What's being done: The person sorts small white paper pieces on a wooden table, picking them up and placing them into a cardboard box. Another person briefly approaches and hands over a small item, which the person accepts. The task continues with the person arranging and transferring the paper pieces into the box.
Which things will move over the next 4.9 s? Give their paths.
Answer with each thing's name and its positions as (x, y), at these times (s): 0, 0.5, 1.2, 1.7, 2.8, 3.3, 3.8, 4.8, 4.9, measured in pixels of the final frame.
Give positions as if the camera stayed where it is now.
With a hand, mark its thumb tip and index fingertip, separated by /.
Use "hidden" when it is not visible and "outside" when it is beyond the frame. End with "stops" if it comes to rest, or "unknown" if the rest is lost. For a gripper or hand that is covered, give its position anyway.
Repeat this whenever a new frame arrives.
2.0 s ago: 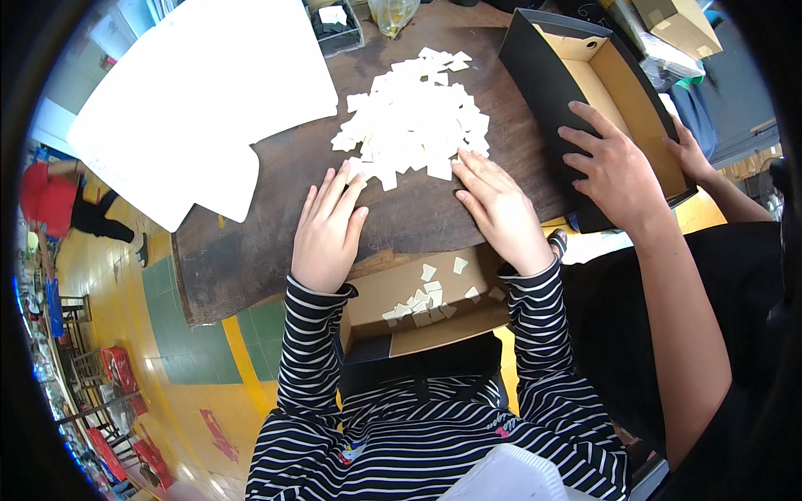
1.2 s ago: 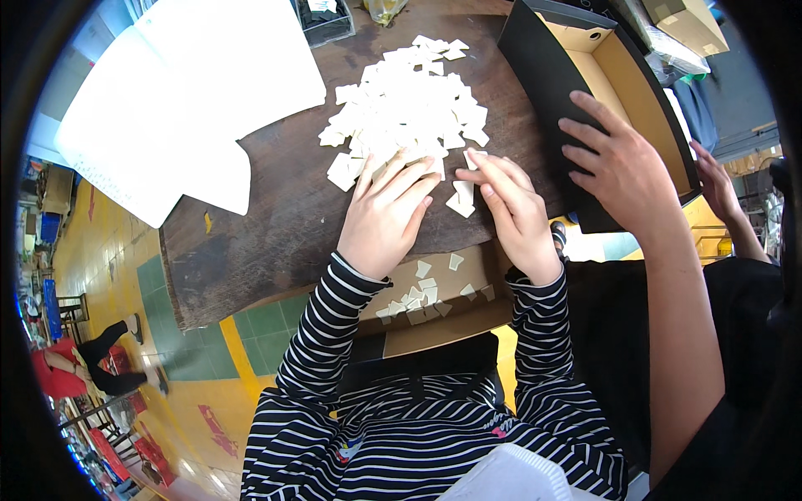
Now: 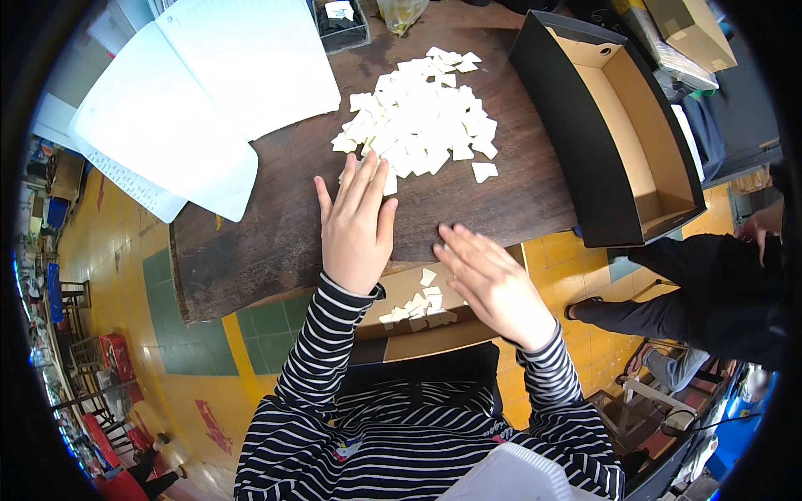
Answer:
small white paper piece: (484, 172) (465, 186) (437, 220) hidden hidden hidden hidden hidden hidden
small white paper piece: (390, 183) (391, 182) (414, 207) hidden hidden hidden hidden hidden hidden
small white paper piece: hidden hidden hidden hidden (360, 201) (353, 199) (368, 197) (431, 214) (432, 215)
left hand: (391, 200)/(383, 162) (409, 235)/(405, 191) (379, 218)/(382, 176) (374, 215)/(370, 172) (373, 228)/(368, 193) (400, 235)/(401, 197) (366, 234)/(360, 197) (387, 218)/(397, 198) (390, 225)/(400, 206)
right hand: (452, 284)/(441, 250) (467, 210)/(468, 177) (449, 238)/(431, 206) (449, 322)/(422, 300) (445, 238)/(429, 204) (471, 318)/(448, 285) (436, 272)/(421, 238) (445, 246)/(428, 217) (443, 244)/(426, 212)

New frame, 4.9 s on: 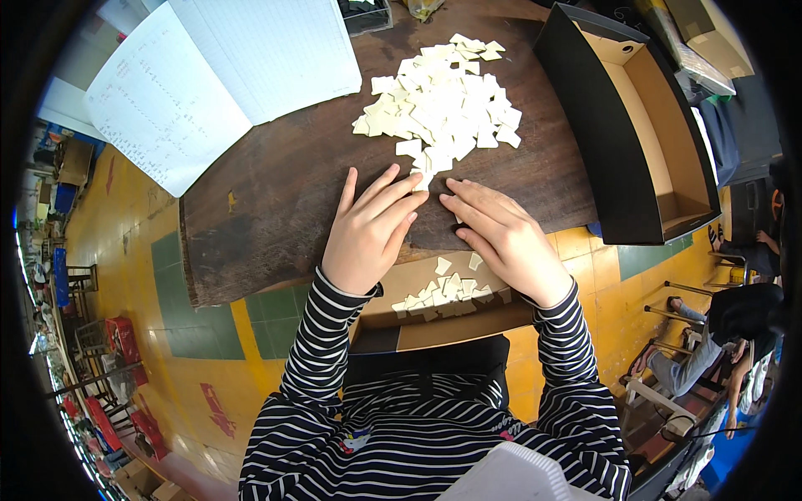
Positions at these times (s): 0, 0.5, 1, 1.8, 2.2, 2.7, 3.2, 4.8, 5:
small white paper piece: hidden (420, 182) (417, 186) (419, 193) (419, 194) (419, 194) (473, 196) hidden hidden
left hand: (409, 212)/(420, 193) (393, 205)/(402, 170) (383, 203)/(402, 156) (405, 208)/(417, 188) (406, 206)/(417, 190) (405, 211)/(420, 190) (463, 234)/(474, 196) (424, 201)/(429, 179) (420, 197)/(425, 172)
right hand: (464, 233)/(448, 199) (455, 234)/(439, 187) (458, 256)/(437, 221) (451, 191)/(436, 160) (459, 159)/(446, 131) (520, 188)/(512, 169) (513, 170)/(514, 149) (467, 183)/(470, 155) (471, 182)/(481, 166)

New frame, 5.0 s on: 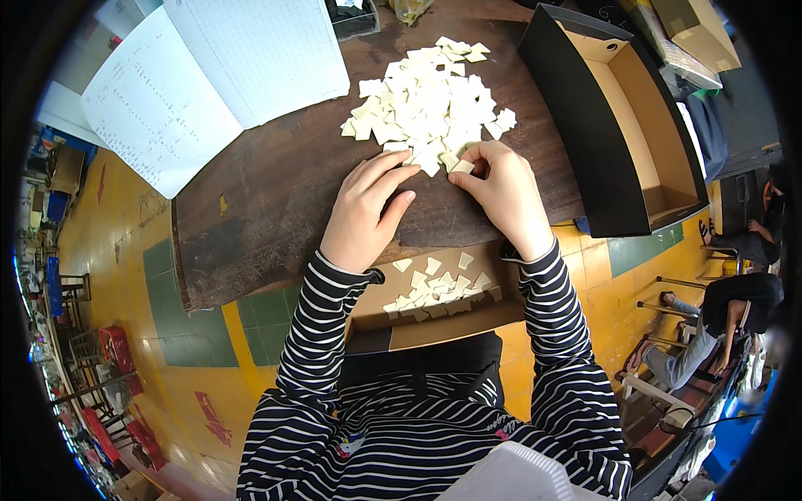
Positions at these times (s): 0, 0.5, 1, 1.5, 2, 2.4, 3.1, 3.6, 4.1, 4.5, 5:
small white paper piece: (462, 167) (475, 222) (528, 152) (536, 141) stops
small white paper piece: hidden (500, 218) (549, 164) (442, 177) (465, 246) hidden hidden hidden hidden hidden hidden
small white paper piece: hidden hidden hidden hidden (458, 151) (458, 151) (469, 238) hidden hidden hidden hidden
small white paper piece: hidden hidden hidden hidden hidden hidden hidden (413, 159) (412, 160) (407, 166) (392, 172)
small white paper piece: hidden hidden hidden hidden hidden hidden hidden (436, 148) (460, 151) (473, 174) hidden
left hand: (408, 192)/(413, 167) (416, 187)/(418, 154) (415, 187)/(422, 160) (397, 180)/(402, 145) (392, 179)/(395, 153) (421, 191)/(422, 158) (414, 188)/(415, 157) (410, 190)/(411, 167) (413, 171)/(404, 147) (410, 174)/(405, 159) (382, 174)/(384, 161)
right hand: (458, 176)/(468, 161) (486, 224)/(477, 225) (533, 163)/(531, 158) (435, 187)/(442, 168) (455, 255)/(456, 246) (469, 188)/(470, 160) (478, 243)/(470, 224) (435, 159)/(443, 137) (457, 159)/(460, 134) (471, 184)/(470, 185) (426, 201)/(429, 166)

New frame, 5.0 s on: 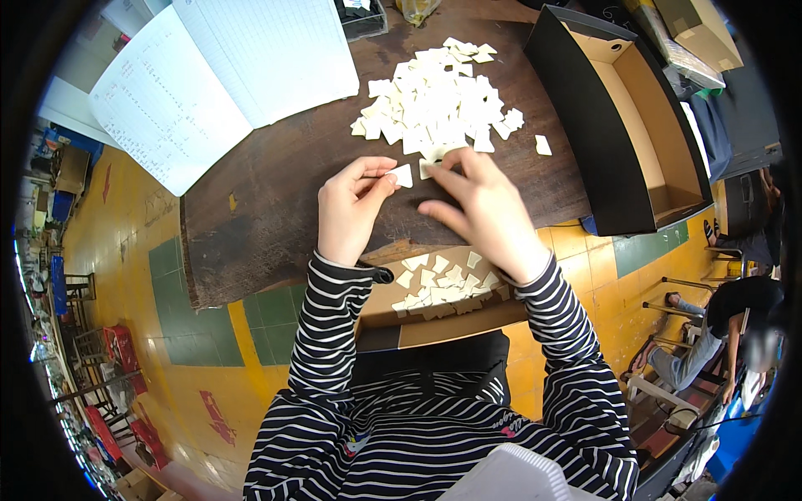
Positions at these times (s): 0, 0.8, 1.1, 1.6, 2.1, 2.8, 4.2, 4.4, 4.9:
small white paper piece: (401, 175) (420, 222) (425, 277) hidden hidden hidden hidden hidden hidden
small white paper piece: hidden hidden hidden (450, 117) (451, 140) hidden hidden hidden hidden
left hand: (391, 177)/(393, 164) (403, 223)/(404, 215) (429, 288)/(427, 278) (427, 154)/(418, 121) (437, 142)/(441, 130) (409, 156)/(400, 155) (402, 127)/(400, 105) (414, 141)/(405, 114) (416, 138)/(413, 119)
right hand: (435, 204)/(438, 169) (445, 223)/(441, 208) (464, 273)/(462, 264) (458, 126)/(455, 107) (457, 141)/(455, 120) (471, 251)/(455, 221) (475, 183)/(464, 151) (479, 233)/(465, 203) (439, 118)/(444, 111)

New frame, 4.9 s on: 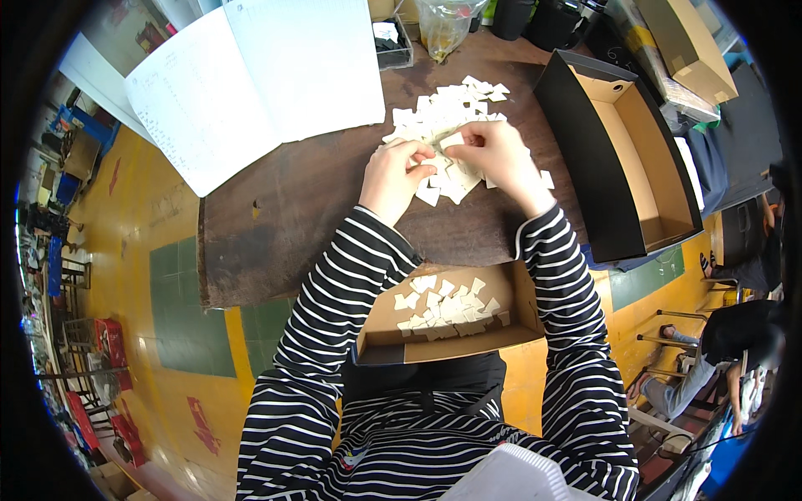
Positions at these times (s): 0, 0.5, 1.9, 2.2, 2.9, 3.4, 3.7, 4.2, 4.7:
small white paper piece: (451, 142) (484, 158) hidden hidden hidden hidden hidden hidden hidden
small white paper piece: hidden hidden hidden (479, 147) (483, 164) hidden hidden hidden hidden
small white paper piece: hidden hidden hidden hidden hidden hidden (444, 175) (488, 187) hidden
left hand: (433, 168)/(431, 150) (440, 162)/(442, 153) (429, 159)/(433, 151) (431, 161)/(433, 151) (435, 163)/(437, 149) (431, 161)/(433, 149) (414, 146)/(414, 136) (425, 157)/(423, 143) (427, 166)/(420, 152)
right hand: (455, 150)/(459, 144) (485, 163)/(476, 157) (483, 167)/(494, 143) (476, 149)/(480, 134) (478, 171)/(472, 151) (480, 213)/(477, 189) (438, 185)/(443, 165) (487, 204)/(486, 173) (447, 214)/(442, 191)

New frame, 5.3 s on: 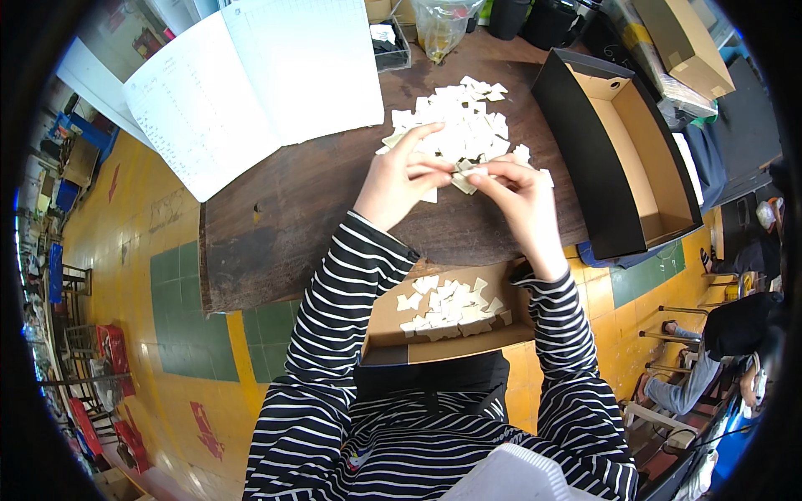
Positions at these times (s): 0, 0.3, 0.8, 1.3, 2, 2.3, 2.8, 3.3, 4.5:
small white paper piece: (472, 173) (502, 286) hidden hidden hidden hidden hidden hidden hidden
small white paper piece: hidden (425, 194) (414, 179) (501, 252) hidden hidden hidden hidden hidden
small white paper piece: hidden hidden hidden (414, 170) (431, 179) (489, 262) hidden hidden hidden
small white paper piece: hidden hidden hidden hidden hidden hidden (462, 173) (484, 172) hidden
left hand: (442, 172)/(441, 131) (406, 175)/(399, 154) (404, 178)/(400, 161) (416, 178)/(413, 158) (426, 186)/(414, 141) (428, 185)/(427, 164) (429, 194)/(434, 174) (430, 195)/(431, 170) (455, 262)/(466, 246)
right hand: (473, 183)/(474, 176) (513, 256)/(511, 233) (425, 189)/(414, 166) (503, 248)/(494, 238) (440, 182)/(440, 173) (499, 249)/(489, 235) (461, 185)/(466, 159) (483, 177)/(481, 166) (491, 274)/(487, 262)

